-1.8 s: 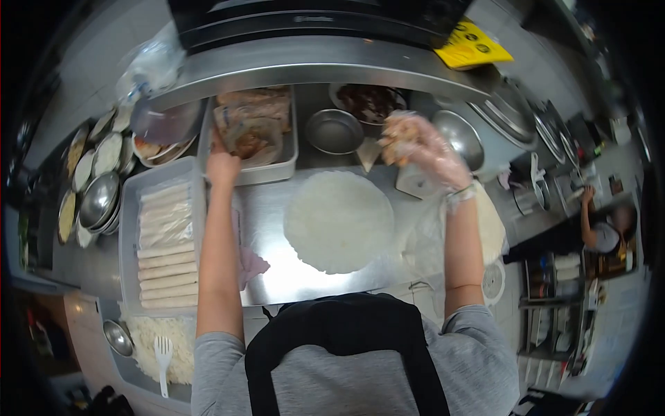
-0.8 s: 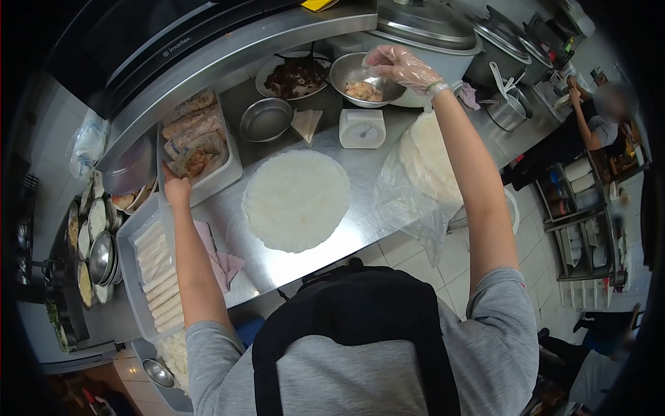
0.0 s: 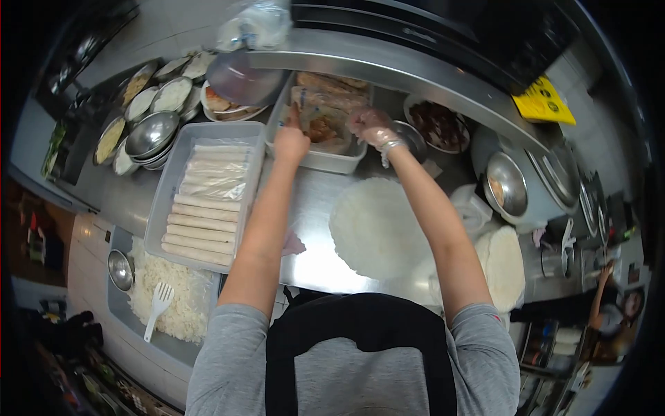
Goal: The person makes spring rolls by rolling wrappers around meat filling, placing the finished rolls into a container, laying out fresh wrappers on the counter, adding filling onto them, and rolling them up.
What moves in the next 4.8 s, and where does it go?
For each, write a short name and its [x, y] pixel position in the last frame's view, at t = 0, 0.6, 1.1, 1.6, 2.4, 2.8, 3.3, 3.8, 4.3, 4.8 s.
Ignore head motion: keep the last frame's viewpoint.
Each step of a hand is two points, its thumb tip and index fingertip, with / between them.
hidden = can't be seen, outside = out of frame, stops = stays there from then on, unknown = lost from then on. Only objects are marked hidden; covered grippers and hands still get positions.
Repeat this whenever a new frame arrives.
portion of meat filling: [497, 191] [497, 191] [497, 191] [497, 191] [497, 193] [497, 205] [505, 202] [471, 229] [386, 235] [380, 232]
left hand: [301, 133]/[289, 99] [302, 134]/[293, 101] [304, 133]/[293, 101] [334, 140]/[332, 115] [493, 183]/[483, 162] [488, 185]/[490, 165] [495, 183]/[495, 165] [478, 158]/[462, 145] [353, 266]/[356, 253] [353, 265]/[356, 253]
right hand: [351, 125]/[351, 124] [325, 132]/[331, 126] [417, 128]/[409, 125] [516, 178]/[511, 178] [519, 187]/[516, 181] [494, 195]/[497, 185] [506, 204]/[504, 187] [475, 239]/[469, 210] [387, 216]/[385, 201] [373, 235]/[373, 222]

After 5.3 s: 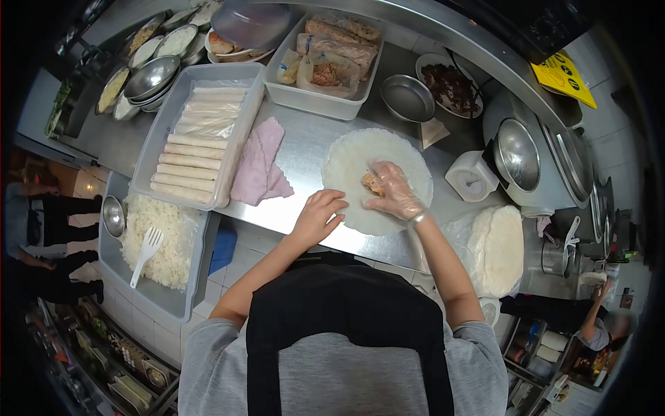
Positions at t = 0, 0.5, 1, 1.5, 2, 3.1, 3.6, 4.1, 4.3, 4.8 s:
portion of meat filling: [374, 184] [372, 183] [365, 184] [365, 181] [362, 183] [354, 174] [355, 175] [359, 178] [356, 174] [360, 178]
left hand: [341, 215]/[344, 203] [341, 215]/[344, 203] [342, 214]/[346, 203] [341, 215]/[344, 203] [328, 208]/[332, 191] [325, 207]/[328, 190] [325, 207]/[327, 189] [325, 207]/[327, 190] [323, 205]/[326, 187] [333, 186]/[328, 148]
right hand: [370, 194]/[373, 164] [363, 191]/[362, 169] [366, 197]/[364, 175] [360, 191]/[365, 172] [356, 203]/[355, 169] [338, 176]/[343, 162] [349, 180]/[350, 165] [333, 174]/[336, 156] [339, 165]/[343, 147] [352, 172]/[352, 164]

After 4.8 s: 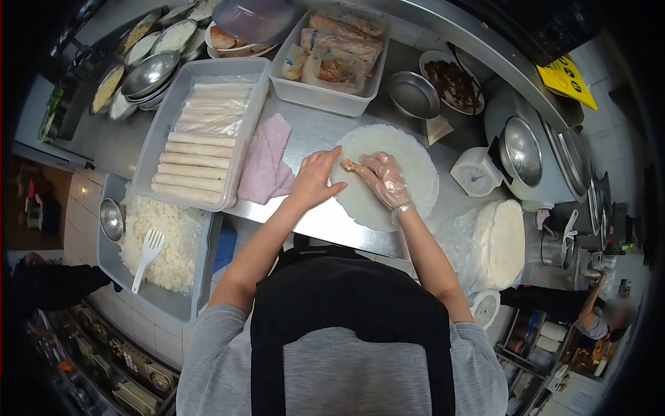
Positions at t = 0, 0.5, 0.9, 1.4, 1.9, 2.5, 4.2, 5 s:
right hand: [362, 168]/[362, 161] [345, 168]/[349, 152] [367, 182]/[371, 162] [371, 178]/[372, 163] [372, 182]/[378, 166] [380, 183]/[383, 164] [387, 184]/[389, 170] [388, 189]/[393, 172]

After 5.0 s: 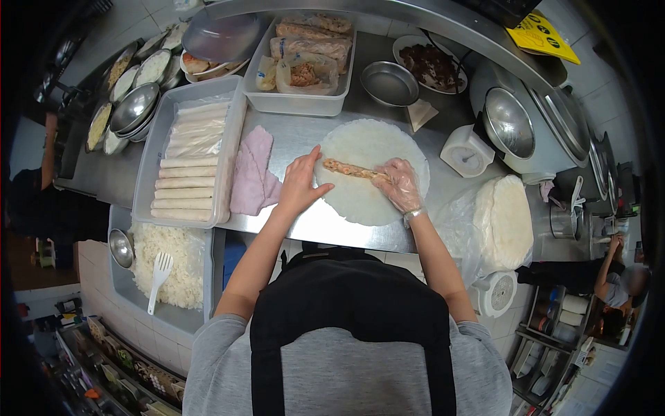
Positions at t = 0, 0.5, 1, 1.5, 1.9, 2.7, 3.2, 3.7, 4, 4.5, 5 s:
right hand: [376, 183]/[378, 165] [385, 178]/[384, 165] [387, 186]/[391, 169] [381, 183]/[382, 165] [391, 186]/[393, 167] [397, 183]/[396, 171] [396, 188]/[400, 172] [405, 187]/[408, 171] [403, 185]/[407, 170] [407, 194]/[412, 173] [409, 196]/[417, 173]

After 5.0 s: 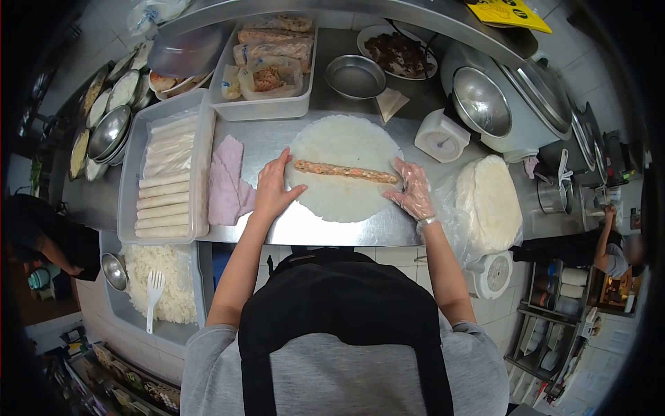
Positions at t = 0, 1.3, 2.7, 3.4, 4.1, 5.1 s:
round spring roll wrapper: [345, 168] [345, 168] [344, 151] [343, 144] [344, 147] [341, 149]
left hand: [302, 186]/[286, 144] [301, 187]/[278, 143] [326, 164]/[323, 161] [340, 170]/[342, 147] [374, 175]/[374, 158] [353, 173]/[349, 156]
right hand: [385, 188]/[391, 164] [299, 170]/[302, 159] [380, 187]/[386, 160] [365, 152]/[369, 143] [359, 120]/[366, 125] [336, 119]/[347, 123]

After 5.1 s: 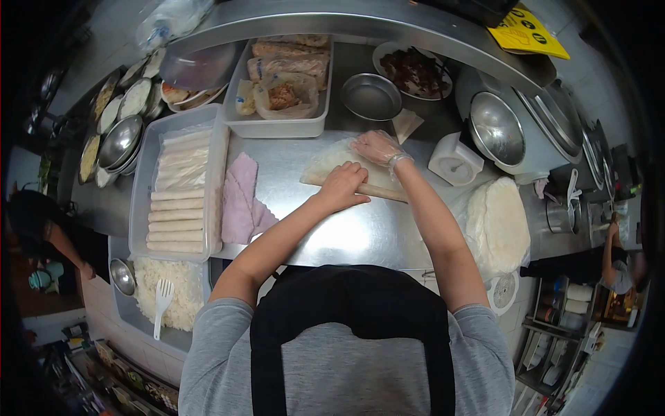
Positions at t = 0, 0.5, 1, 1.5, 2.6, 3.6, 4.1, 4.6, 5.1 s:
left hand: [367, 197]/[364, 179] [329, 190]/[325, 174] [337, 193]/[334, 180] [349, 194]/[348, 181] [391, 203]/[388, 189] [327, 192]/[323, 179] [338, 195]/[334, 181] [332, 197]/[330, 185] [304, 191]/[304, 185]
right hand: [351, 142]/[362, 145] [336, 138]/[350, 146] [336, 138]/[350, 148] [339, 137]/[350, 149] [340, 139]/[347, 149] [332, 141]/[344, 150] [343, 184]/[347, 172] [396, 205]/[404, 196] [409, 197]/[415, 191]

